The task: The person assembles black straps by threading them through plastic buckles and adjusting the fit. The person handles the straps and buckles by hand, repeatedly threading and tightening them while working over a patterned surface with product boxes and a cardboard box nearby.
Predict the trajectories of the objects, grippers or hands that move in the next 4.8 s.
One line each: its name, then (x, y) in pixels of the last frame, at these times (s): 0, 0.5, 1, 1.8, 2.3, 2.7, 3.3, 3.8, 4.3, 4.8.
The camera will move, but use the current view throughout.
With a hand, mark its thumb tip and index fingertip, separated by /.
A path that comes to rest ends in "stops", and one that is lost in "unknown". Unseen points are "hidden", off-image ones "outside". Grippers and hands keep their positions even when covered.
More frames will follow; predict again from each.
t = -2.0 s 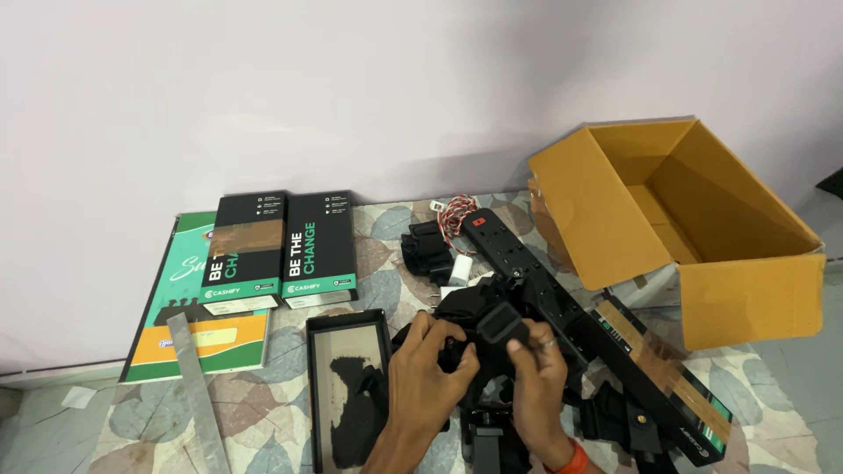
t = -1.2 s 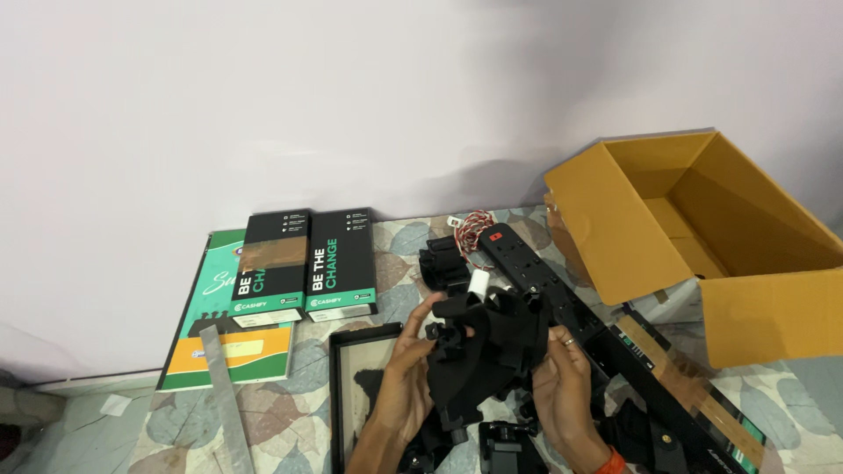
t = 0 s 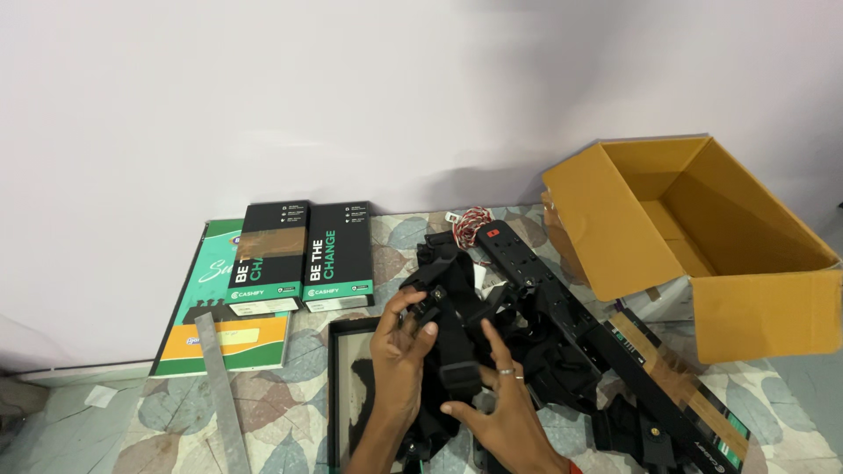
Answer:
black elastic strap harness with buckles and phone clamp mount: (448, 320) (470, 322) (485, 338) (477, 340) (466, 342) (469, 336) (484, 328) (499, 332) stops
left hand: (437, 324)/(423, 294) (414, 319)/(428, 294) (439, 328)/(460, 320) (463, 332)/(459, 308) (442, 325)/(449, 314) (423, 326)/(415, 286) (439, 327)/(446, 302) (503, 378)/(493, 331) (490, 362)/(481, 321) (491, 360)/(482, 317)
right hand: (446, 407)/(487, 323) (543, 347)/(545, 325) (567, 342)/(552, 312) (502, 344)/(505, 324) (488, 399)/(494, 319) (495, 383)/(503, 315) (492, 369)/(514, 309) (497, 345)/(524, 313) (504, 336)/(524, 323) (501, 338)/(527, 332)

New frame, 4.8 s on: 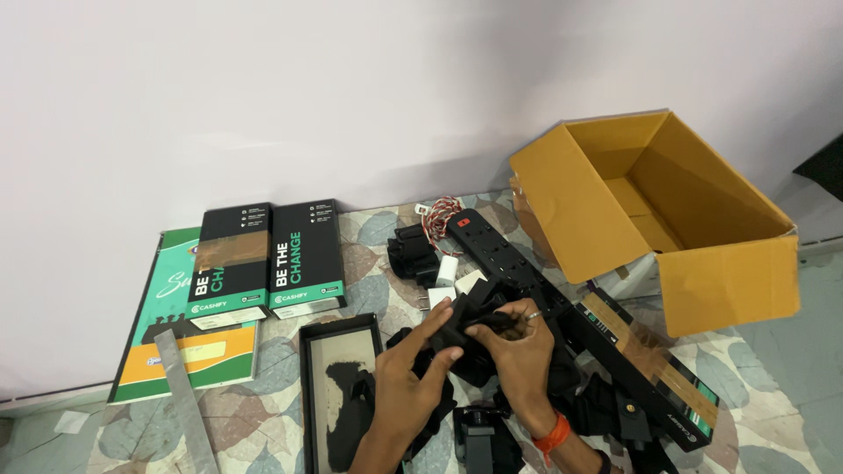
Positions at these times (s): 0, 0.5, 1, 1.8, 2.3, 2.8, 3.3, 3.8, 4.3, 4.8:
black elastic strap harness with buckles and phone clamp mount: (469, 325) (448, 322) (440, 278) (440, 283) (446, 259) (449, 271) (422, 271) (431, 270) (463, 286) (451, 300)
left hand: (459, 350)/(447, 308) (439, 335)/(424, 290) (444, 280)/(417, 239) (395, 268)/(363, 260) (392, 260)/(373, 243) (401, 270)/(354, 234) (428, 274)/(390, 232) (426, 277)/(380, 231) (444, 292)/(421, 273) (444, 288)/(450, 282)
right hand: (471, 327)/(495, 319) (469, 327)/(473, 296) (441, 320)/(464, 234) (494, 313)/(490, 241) (600, 232)/(574, 210) (525, 283)/(530, 230) (467, 320)/(460, 242) (482, 308)/(466, 254) (491, 291)/(490, 248) (474, 304)/(471, 254)

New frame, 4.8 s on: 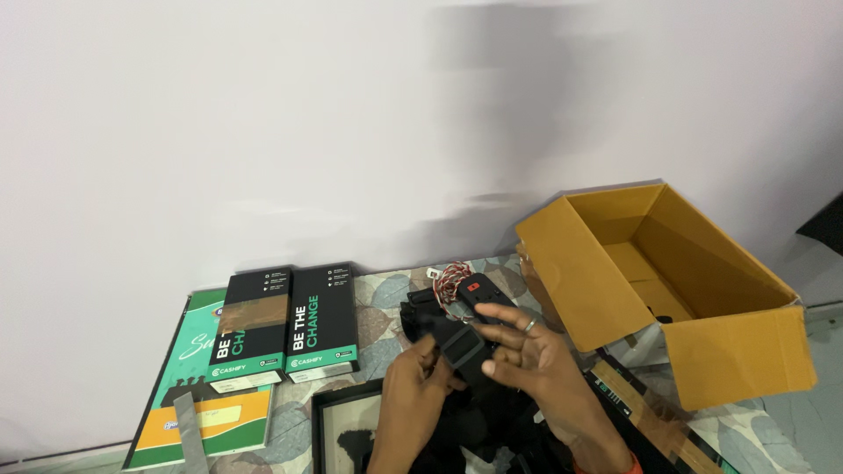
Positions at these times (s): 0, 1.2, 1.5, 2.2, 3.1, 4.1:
black elastic strap harness with buckles and phone clamp mount: (464, 362) (473, 367) (478, 371) (477, 372) (476, 384) (471, 377)
left hand: (456, 350)/(462, 343) (455, 348)/(450, 340) (453, 351)/(449, 344) (454, 360)/(452, 348) (485, 382)/(475, 328) (473, 369)/(464, 334)
right hand: (486, 367)/(482, 315) (480, 357)/(482, 343) (488, 351)/(488, 349) (487, 346)/(486, 348) (482, 352)/(480, 340) (493, 333)/(491, 336)

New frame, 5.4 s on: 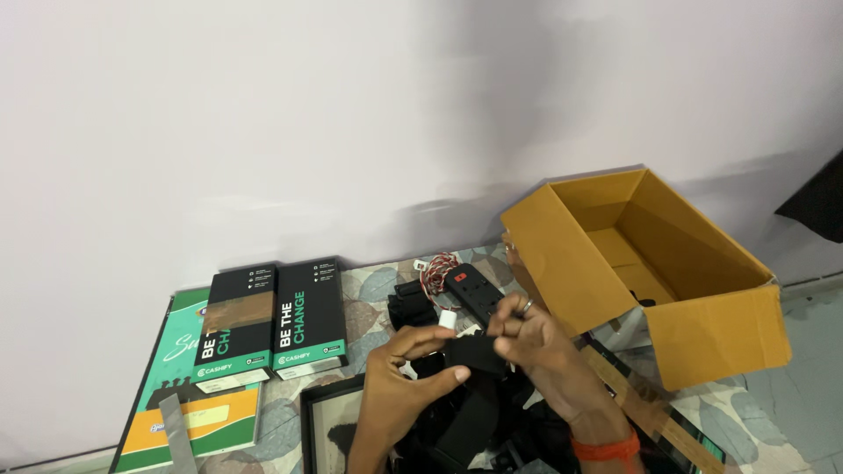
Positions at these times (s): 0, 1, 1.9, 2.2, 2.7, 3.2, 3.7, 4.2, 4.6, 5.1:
black elastic strap harness with buckles and phone clamp mount: (468, 382) (467, 375) (458, 388) (478, 381) (462, 364) (436, 350) (445, 333) (447, 318) (462, 326) (479, 367)
left hand: (468, 374)/(454, 332) (467, 358)/(464, 319) (468, 363)/(455, 341) (477, 365)/(464, 353) (432, 351)/(422, 339) (419, 337)/(411, 325) (424, 330)/(431, 318) (437, 345)/(427, 308) (458, 371)/(439, 308) (469, 394)/(451, 318)
right hand: (496, 346)/(502, 322) (497, 340)/(496, 315) (472, 347)/(465, 340) (507, 313)/(500, 314) (480, 338)/(478, 338) (444, 371)/(446, 337) (461, 356)/(452, 355) (464, 372)/(479, 283) (473, 360)/(492, 281) (492, 371)/(495, 325)

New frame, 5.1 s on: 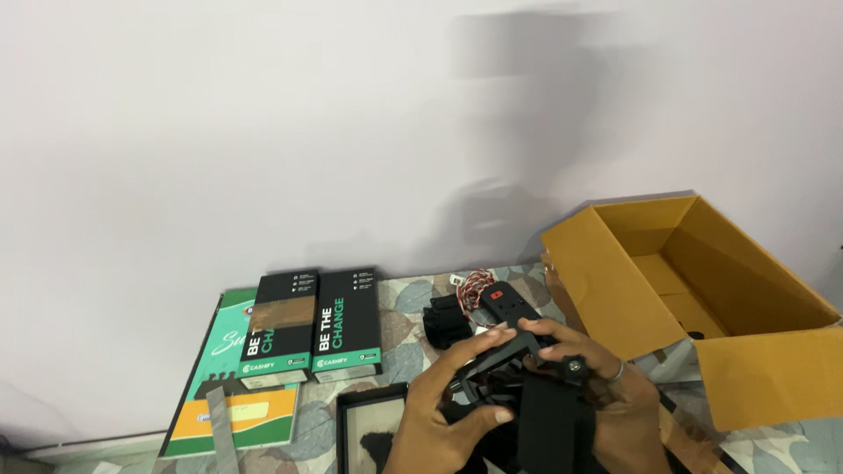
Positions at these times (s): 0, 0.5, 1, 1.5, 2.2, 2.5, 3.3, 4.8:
black elastic strap harness with buckles and phone clamp mount: (527, 388) (515, 404) (532, 412) (551, 408) (544, 392) (540, 395) (466, 369) (470, 341)
left hand: (517, 415)/(501, 335) (488, 425)/(495, 384) (523, 433)/(522, 388) (533, 418)/(540, 405) (506, 402)/(515, 366) (505, 387)/(515, 356) (462, 357)/(440, 321) (428, 346)/(442, 320)
right hand: (539, 393)/(544, 346) (554, 435)/(529, 377) (593, 442)/(572, 403) (597, 431)/(578, 410) (600, 409)/(580, 390) (605, 401)/(571, 384) (508, 400)/(518, 325) (484, 396)/(473, 384)

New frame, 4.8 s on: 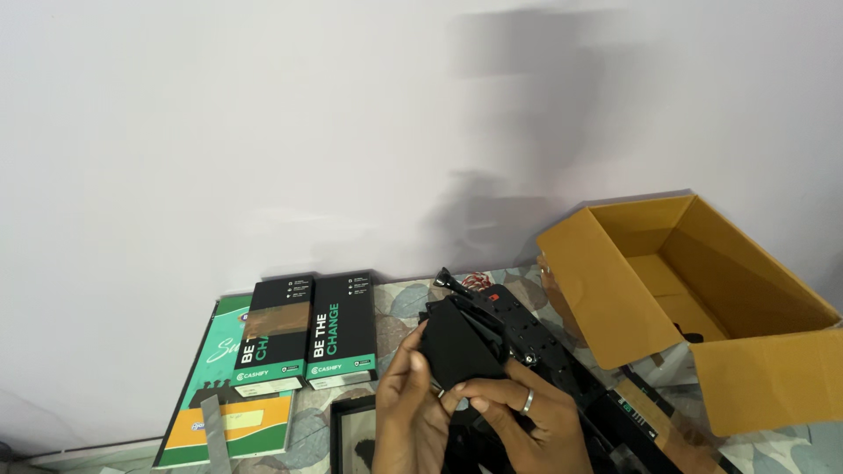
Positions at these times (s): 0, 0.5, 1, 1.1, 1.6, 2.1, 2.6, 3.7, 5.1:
black elastic strap harness with buckles and phone clamp mount: (464, 342) (442, 345) (445, 351) (457, 348) (526, 368) (534, 378) (528, 373) (516, 403) (484, 399)
left hand: (420, 348)/(436, 322) (399, 348)/(393, 333) (439, 355)/(415, 332) (455, 357)/(438, 331) (518, 407)/(526, 353) (490, 396)/(513, 334) (473, 391)/(500, 345) (504, 424)/(509, 351) (452, 385)/(459, 353)
right hand: (478, 398)/(467, 386) (487, 406)/(490, 350) (469, 423)/(474, 394) (475, 418)/(481, 406) (548, 377)/(544, 364) (550, 372)/(548, 360) (541, 422)/(539, 363) (515, 383)/(525, 360) (503, 386)/(511, 377)

